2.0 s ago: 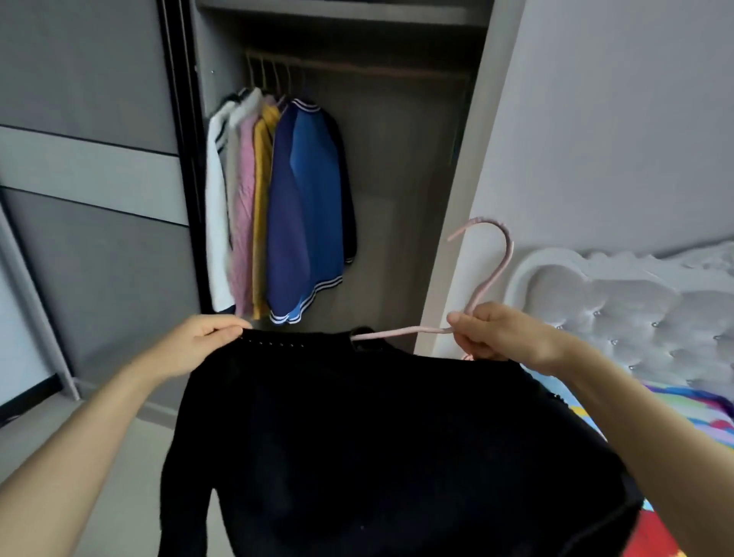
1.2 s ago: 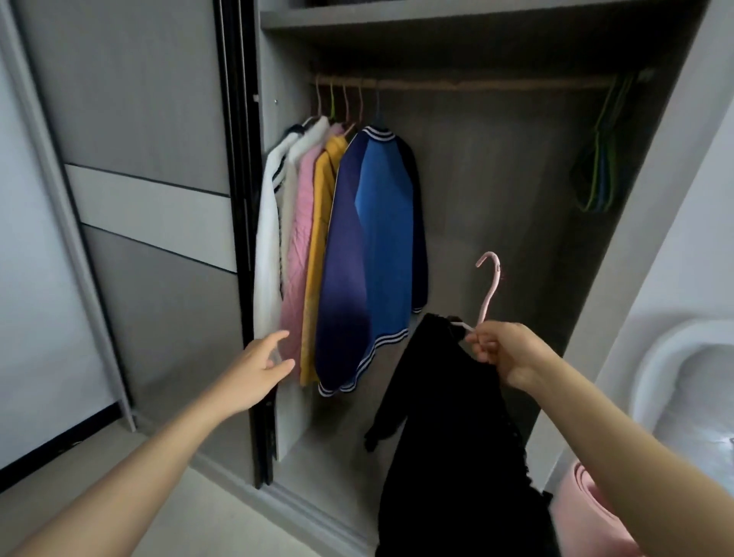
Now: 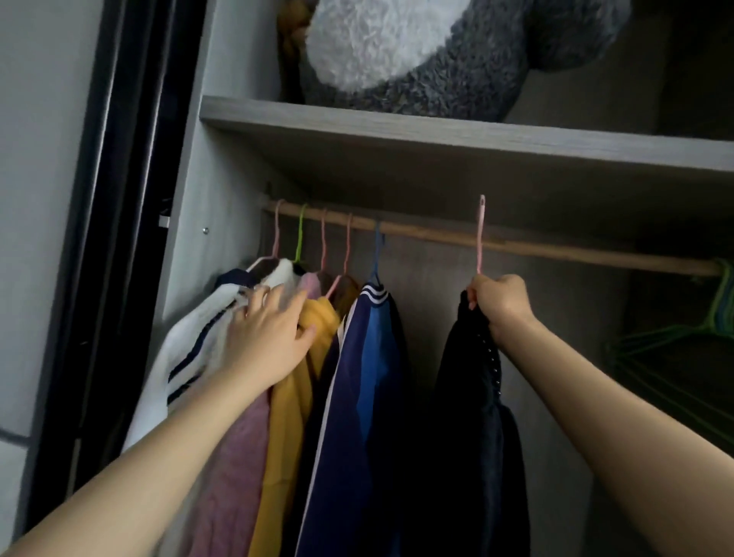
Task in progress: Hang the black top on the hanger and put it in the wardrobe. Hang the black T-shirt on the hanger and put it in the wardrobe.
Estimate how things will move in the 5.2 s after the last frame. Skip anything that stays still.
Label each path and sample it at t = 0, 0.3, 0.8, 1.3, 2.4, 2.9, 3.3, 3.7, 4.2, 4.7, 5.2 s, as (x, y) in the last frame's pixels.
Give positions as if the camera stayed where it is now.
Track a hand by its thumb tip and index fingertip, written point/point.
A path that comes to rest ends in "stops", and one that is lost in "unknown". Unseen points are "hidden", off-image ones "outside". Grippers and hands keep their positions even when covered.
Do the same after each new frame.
black long-sleeved top: (476, 448) (418, 400) (379, 403) (394, 453) (394, 453) (394, 453) (394, 453) (394, 453) (394, 453) hidden hidden
pink hanger: (478, 271) (439, 262) (394, 275) (398, 285) (398, 285) (398, 285) (398, 285) (398, 285) hidden hidden hidden
green wire hanger: hidden hidden hidden hidden (725, 396) (724, 385) (689, 366) (639, 346) outside hidden hidden
left hand: (316, 317)/(306, 280) (322, 316)/(319, 282) (321, 327)/(319, 292) (405, 356)/(397, 348) (551, 502)/(522, 483) (554, 519)/(531, 551) (572, 536)/outside (550, 508)/(528, 483) outside unknown
right hand: (474, 281)/(467, 288) (435, 265)/(427, 275) (393, 289)/(389, 289) (490, 299)/(496, 313) outside outside outside outside outside unknown

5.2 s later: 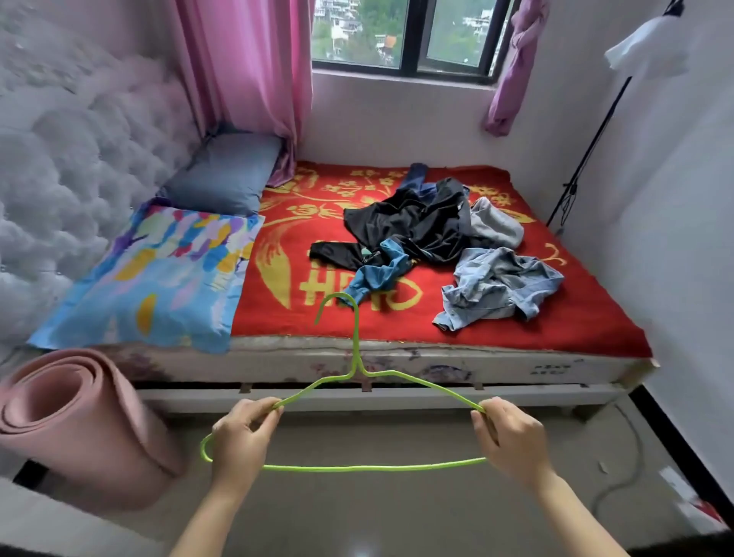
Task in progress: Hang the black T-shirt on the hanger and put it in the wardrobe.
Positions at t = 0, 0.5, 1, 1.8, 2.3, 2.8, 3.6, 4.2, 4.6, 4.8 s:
green wire hanger: (356, 416) (381, 290) (446, 260) (450, 223) (424, 225) (425, 242) (450, 173) (459, 97) (495, 81) (482, 103)
black printed T-shirt: (401, 230) (401, 230) (401, 230) (401, 230) (403, 226) (403, 240) (409, 204) (433, 197) (446, 173) (445, 181)
left hand: (278, 415)/(282, 407) (345, 273)/(344, 273) (362, 258)/(358, 256) (391, 249)/(381, 245) (416, 269)/(396, 264) (392, 267)/(394, 261) (410, 222)/(396, 218) (430, 133)/(428, 141) (458, 83)/(456, 78) (468, 130)/(459, 127)
right hand: (476, 399)/(478, 412) (384, 270)/(392, 281) (450, 241)/(444, 240) (433, 224)/(440, 222) (411, 233)/(414, 232) (420, 256)/(415, 252) (441, 186)/(449, 173) (445, 107)/(458, 94) (480, 55)/(497, 50) (472, 71)/(488, 70)

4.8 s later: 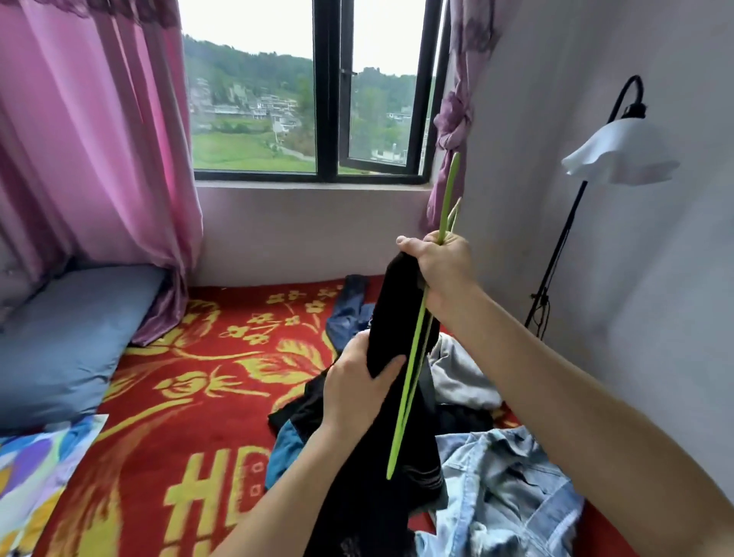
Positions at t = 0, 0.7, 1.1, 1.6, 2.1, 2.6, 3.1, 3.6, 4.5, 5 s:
green wire hanger: (427, 304) (404, 319) (363, 399) (336, 456) (365, 492) (419, 308) (396, 409) (396, 432) (333, 477) (225, 505)
black printed T-shirt: (378, 413) (290, 451) (288, 491) (305, 540) outside (263, 443) (277, 525) outside outside outside
left hand: (406, 354)/(386, 335) (292, 329)/(304, 326) (249, 363)/(261, 365) (295, 488)/(268, 459) (221, 494)/(236, 497) (183, 429)/(171, 365) (169, 431)/(172, 437) outside outside/(251, 546) (212, 497)/(217, 478)
right hand: (394, 239)/(427, 242) (358, 341)/(380, 324) (331, 370)/(350, 355) (300, 424)/(305, 417) (338, 539)/(356, 503) (377, 339)/(416, 315) (364, 392)/(378, 408) (375, 439)/(361, 446) (307, 440)/(352, 459) (303, 409)/(305, 411)

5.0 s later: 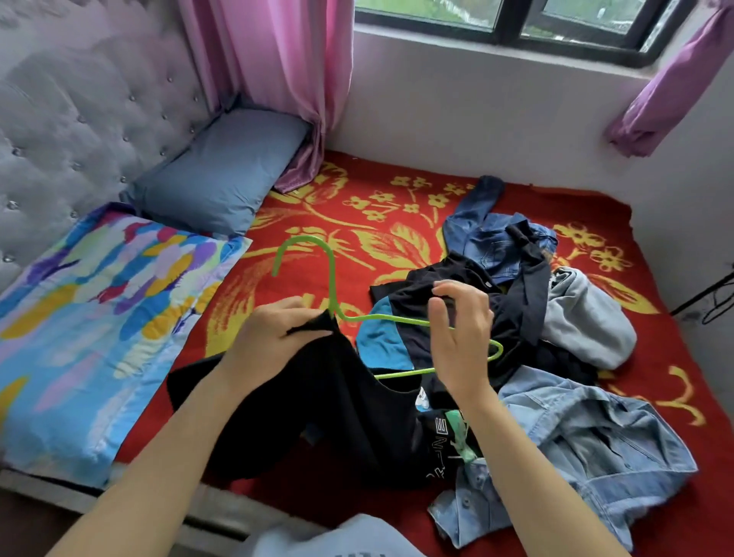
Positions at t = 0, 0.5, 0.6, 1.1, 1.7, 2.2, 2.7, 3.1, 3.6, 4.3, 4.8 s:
green wire hanger: (344, 339) (328, 298) (307, 295) (357, 332) (385, 300) (421, 251) (394, 227) (355, 284) outside hidden hidden
black printed T-shirt: (321, 413) (310, 382) (307, 379) (330, 396) (336, 388) (373, 364) (343, 359) (339, 397) outside hidden hidden
left hand: (336, 328)/(341, 315) (303, 290)/(309, 288) (276, 288)/(279, 285) (337, 323)/(345, 298) (302, 296)/(304, 274) (286, 265)/(275, 270) (224, 242)/(228, 237) (194, 307)/(193, 310) unknown
right hand: (433, 286)/(429, 290) (412, 374)/(394, 372) (442, 368)/(435, 372) (418, 334)/(403, 333) (430, 273)/(444, 273) (472, 236)/(476, 249) (450, 206)/(456, 220) (408, 263)/(424, 279) outside unknown

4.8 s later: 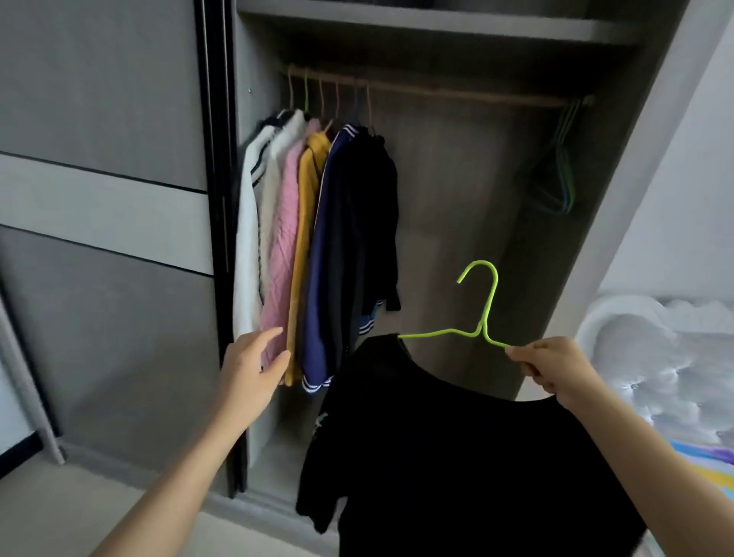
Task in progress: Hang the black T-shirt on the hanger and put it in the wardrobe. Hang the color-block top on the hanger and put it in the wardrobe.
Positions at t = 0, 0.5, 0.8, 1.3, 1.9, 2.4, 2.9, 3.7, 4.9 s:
green wire hanger: (470, 350) (437, 220) (422, 152) (386, 113) (372, 128) (372, 128) (372, 128) hidden hidden
black printed T-shirt: (459, 471) (425, 279) (395, 207) (368, 177) (358, 192) (358, 192) (358, 192) (358, 192) hidden
blue wire hanger: (556, 178) (556, 178) (556, 178) (556, 178) (556, 178) (560, 183) (532, 160) (446, 346) outside
left hand: (281, 354)/(278, 332) (332, 217)/(331, 200) (342, 160)/(337, 151) (325, 130)/(325, 124) (366, 139)/(372, 137) (428, 193)/(433, 201) (428, 205)/(432, 215) (414, 306)/(413, 310) outside
right hand: (506, 350)/(518, 365) (436, 219)/(431, 212) (418, 151)/(410, 149) (389, 115)/(384, 114) (430, 129)/(433, 135) (562, 198)/(570, 189) (541, 177)/(552, 180) (500, 333)/(507, 342) outside

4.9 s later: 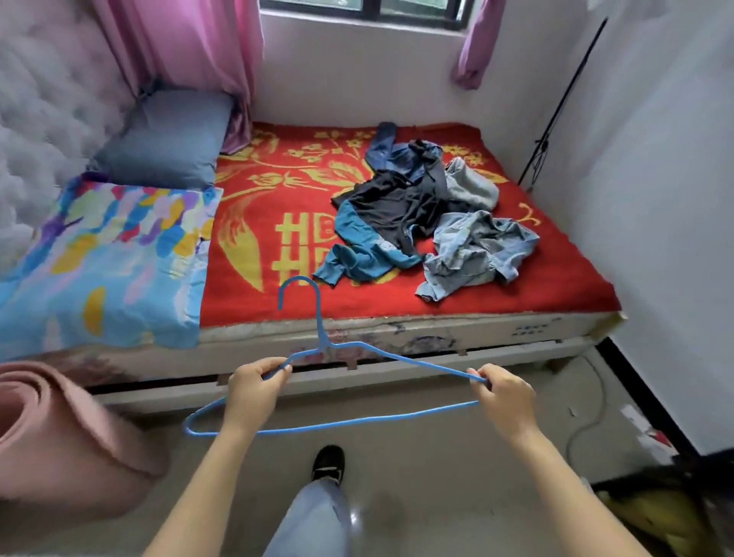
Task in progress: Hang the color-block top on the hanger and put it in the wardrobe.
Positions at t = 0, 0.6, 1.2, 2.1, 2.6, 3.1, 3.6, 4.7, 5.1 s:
blue wire hanger: (333, 385) (397, 249) (447, 182) (474, 211) (445, 237) (446, 256) (451, 216) (609, 24) (608, 95)
teal and charcoal color-block top: (384, 224) (384, 224) (384, 224) (384, 224) (386, 227) (388, 233) (394, 218) (551, 174) (511, 181)
left hand: (288, 367)/(294, 364) (369, 219)/(372, 217) (432, 170)/(433, 166) (382, 226)/(362, 220) (362, 235)/(347, 232) (364, 248)/(351, 247) (392, 222)/(384, 223) (548, 134)/(561, 124) (490, 105)/(497, 101)
right hand: (471, 369)/(483, 388) (504, 249)/(506, 259) (493, 177)/(490, 177) (457, 191)/(457, 192) (413, 231)/(419, 229) (419, 253)/(419, 249) (440, 208)/(439, 201) (616, 35)/(634, 13) (596, 79)/(609, 66)

